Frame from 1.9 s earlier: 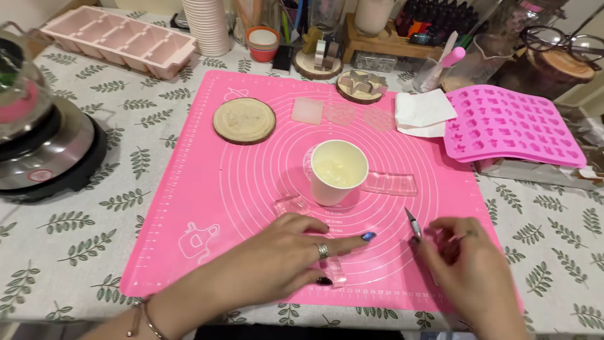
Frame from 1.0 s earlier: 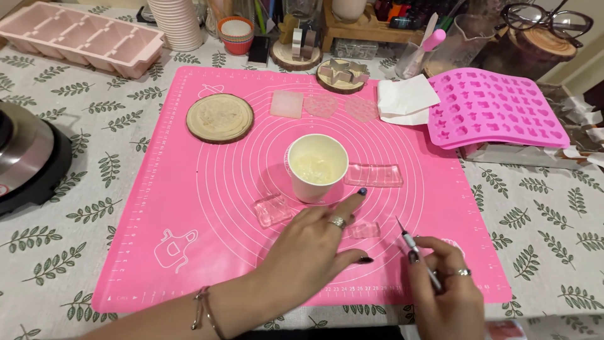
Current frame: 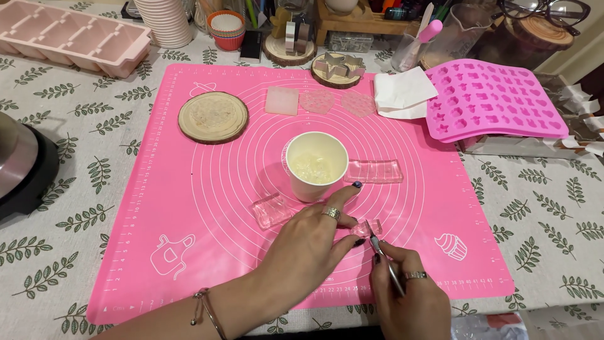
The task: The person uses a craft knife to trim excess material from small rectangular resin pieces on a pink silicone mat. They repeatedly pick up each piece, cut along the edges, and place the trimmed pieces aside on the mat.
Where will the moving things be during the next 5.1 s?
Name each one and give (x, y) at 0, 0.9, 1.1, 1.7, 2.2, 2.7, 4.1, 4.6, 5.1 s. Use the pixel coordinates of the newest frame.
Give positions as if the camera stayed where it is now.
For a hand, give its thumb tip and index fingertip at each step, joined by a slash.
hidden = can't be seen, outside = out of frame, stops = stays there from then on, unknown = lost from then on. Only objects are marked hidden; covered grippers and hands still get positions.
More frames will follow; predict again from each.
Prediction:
metal craft knife: (385, 262) (383, 265) (385, 263) (424, 222) (432, 257) (432, 257) hidden hidden hidden
white paper cup: (316, 167) (316, 167) (316, 167) (316, 167) (316, 167) (320, 173) (297, 135) stops
small clear resin strip: (361, 229) (362, 228) (365, 226) (333, 165) hidden hidden hidden hidden hidden
clear rectangular resin piece: (272, 211) (272, 211) (272, 211) (272, 211) (272, 211) (273, 219) (320, 218) (307, 214) (290, 207)
small clear resin strip: hidden hidden hidden hidden hidden hidden hidden (338, 216) (355, 211)
small clear resin cube: (375, 227) (375, 227) (375, 227) (375, 227) (360, 169) hidden hidden hidden hidden
left hand: (358, 240)/(353, 189) (352, 239)/(348, 189) (353, 235)/(349, 185) (331, 179)/(300, 100) (278, 218)/(263, 148) (280, 234)/(271, 167) (308, 228)/(295, 170) (296, 219)/(290, 166) (282, 219)/(277, 169)
right hand: (379, 262)/(384, 251) (375, 261)/(383, 252) (380, 262)/(388, 250) (398, 243)/(393, 214) (371, 183)/(365, 152) (322, 208)/(313, 133) (346, 209)/(328, 200) (355, 209)/(336, 199) (371, 206)/(355, 192)

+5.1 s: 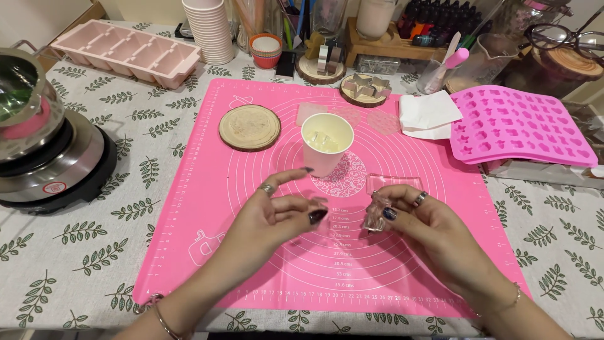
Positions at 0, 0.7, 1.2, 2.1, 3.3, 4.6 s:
metal craft knife: hidden hidden (442, 242) (403, 258) (410, 258) (442, 240)
small clear resin strip: (377, 214) (376, 231) (371, 231) (371, 231) (356, 224) hidden
left hand: (310, 218)/(306, 174) (315, 208)/(304, 171) (370, 257)/(350, 219) (366, 241)/(353, 237) (368, 226)/(359, 214) (341, 127)/(327, 120)
right hand: (391, 213)/(376, 200) (381, 234)/(392, 223) (443, 251)/(451, 247) (401, 263)/(399, 248) (413, 270)/(410, 252) (440, 251)/(438, 230)

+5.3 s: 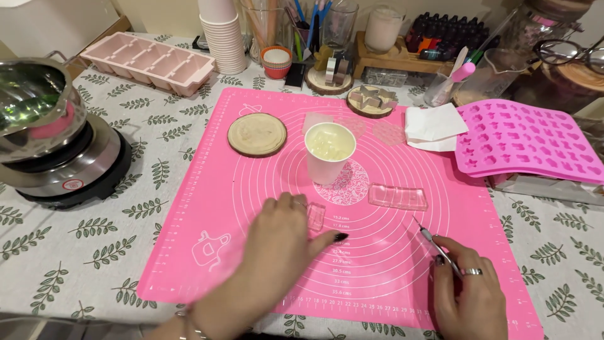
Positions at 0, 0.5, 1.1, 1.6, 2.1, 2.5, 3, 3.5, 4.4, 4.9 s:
metal craft knife: (440, 250) (440, 253) (402, 259) (388, 255) (383, 251) (378, 250) (384, 257) (387, 260) (383, 248) (381, 246)
clear rectangular resin piece: (314, 216) (340, 218) (365, 227) (363, 223) (361, 223) (360, 223) (363, 226) (364, 225) (361, 218) (361, 218)
left hand: (336, 237)/(299, 206) (346, 223)/(342, 201) (365, 245)/(356, 199) (359, 240)/(356, 193) (358, 238)/(355, 195) (356, 238)/(356, 196) (356, 238)/(354, 198) (354, 233)/(350, 196) stops
right hand: (440, 262)/(439, 239) (440, 261)/(440, 240) (397, 266)/(401, 244) (389, 266)/(391, 248) (385, 259)/(384, 245) (380, 260)/(381, 245) (382, 268)/(386, 253) (388, 271)/(388, 255) (386, 258)/(385, 238) (381, 252)/(380, 240)

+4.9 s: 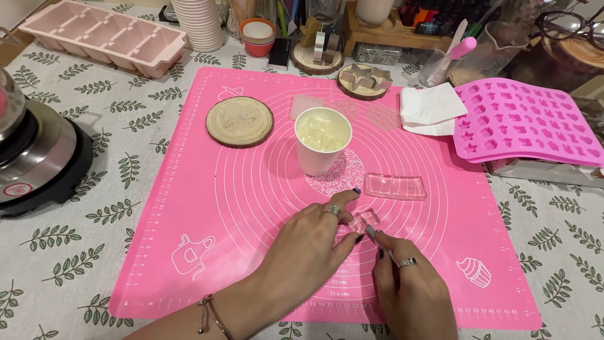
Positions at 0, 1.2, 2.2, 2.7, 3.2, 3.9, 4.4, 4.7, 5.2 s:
metal craft knife: (385, 248) (427, 242) (437, 255) (445, 265) stops
white paper cup: (322, 141) (322, 141) (322, 141) (322, 141) (322, 141) (325, 143) (342, 159) (338, 159) (332, 159)
clear rectangular resin piece: (362, 220) (348, 223) (379, 232) (366, 211) (324, 122) hidden hidden hidden hidden
left hand: (352, 236)/(350, 195) (355, 241)/(342, 186) (378, 251)/(374, 187) (368, 226)/(344, 160) (321, 136)/(310, 75) (326, 170)/(292, 78) (351, 190)/(314, 91) (345, 190)/(308, 88) (341, 198)/(299, 116)
right hand: (383, 252)/(382, 238) (420, 256)/(421, 226) (413, 229)/(398, 219) (431, 207)/(412, 187) (377, 122)/(369, 106) (356, 128)/(341, 113) (393, 220)/(390, 203) (382, 236)/(375, 209) (373, 234)/(369, 202)

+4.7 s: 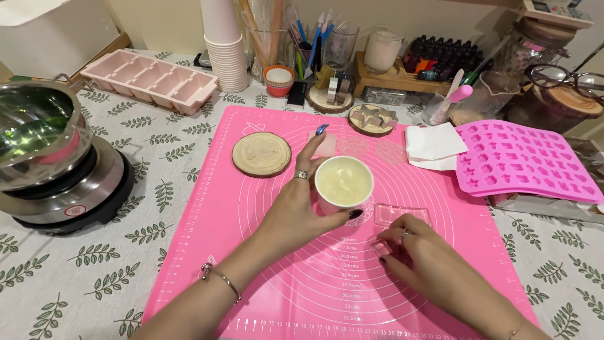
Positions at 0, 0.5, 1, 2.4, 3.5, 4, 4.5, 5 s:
white paper cup: (343, 189) (337, 189) (337, 189) (337, 189) (337, 189) (337, 189) (341, 198) (252, 125)
small clear resin cube: (381, 249) (370, 243) (388, 217) (386, 229) (381, 193) hidden hidden hidden
left hand: (349, 216)/(318, 131) (345, 222)/(311, 155) (383, 273)/(359, 189) (360, 233)/(355, 174) (325, 185)/(300, 121) (321, 189)/(306, 124) (347, 227)/(323, 140) (273, 128)/(199, 89)
right hand: (384, 260)/(378, 234) (375, 257)/(371, 228) (400, 224)/(390, 213) (398, 231)/(383, 224) (396, 192)/(384, 180) (369, 190)/(340, 170) (418, 183)/(413, 177) (424, 279)/(429, 264)

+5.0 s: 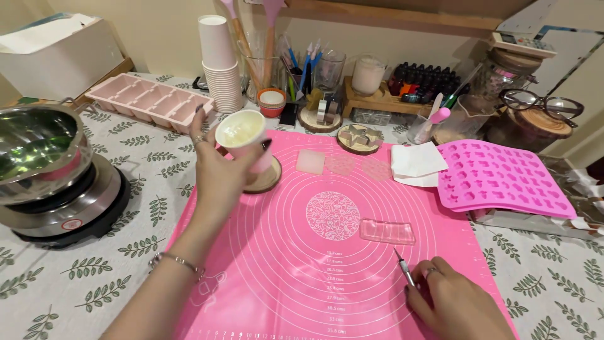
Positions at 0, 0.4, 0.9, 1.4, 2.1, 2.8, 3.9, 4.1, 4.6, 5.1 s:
metal craft knife: (412, 280) (420, 269) (440, 223) (436, 223) (424, 227) (393, 269) (367, 288) stops
white paper cup: (245, 141) (270, 116) (275, 128) stops
long clear resin strip: (387, 231) (387, 231) (387, 231) (383, 232) (380, 225) (335, 274) (336, 271) (336, 271) (339, 275) (340, 275)
left hand: (265, 144)/(197, 109) (283, 116)/(241, 87) (372, 237)/(365, 177) (382, 255)/(373, 206) (365, 232)/(348, 166) (335, 284)/(326, 226) (344, 285)/(333, 223) (343, 285)/(333, 223) (343, 288)/(344, 219) (344, 287)/(337, 221)
right hand: (411, 291)/(416, 276) (423, 283)/(430, 273) (452, 230)/(446, 225) (431, 232)/(431, 220) (410, 234)/(406, 227) (394, 281)/(388, 242) (361, 285)/(370, 281) (360, 287)/(367, 280) (362, 288)/(371, 282) (363, 289)/(373, 284)

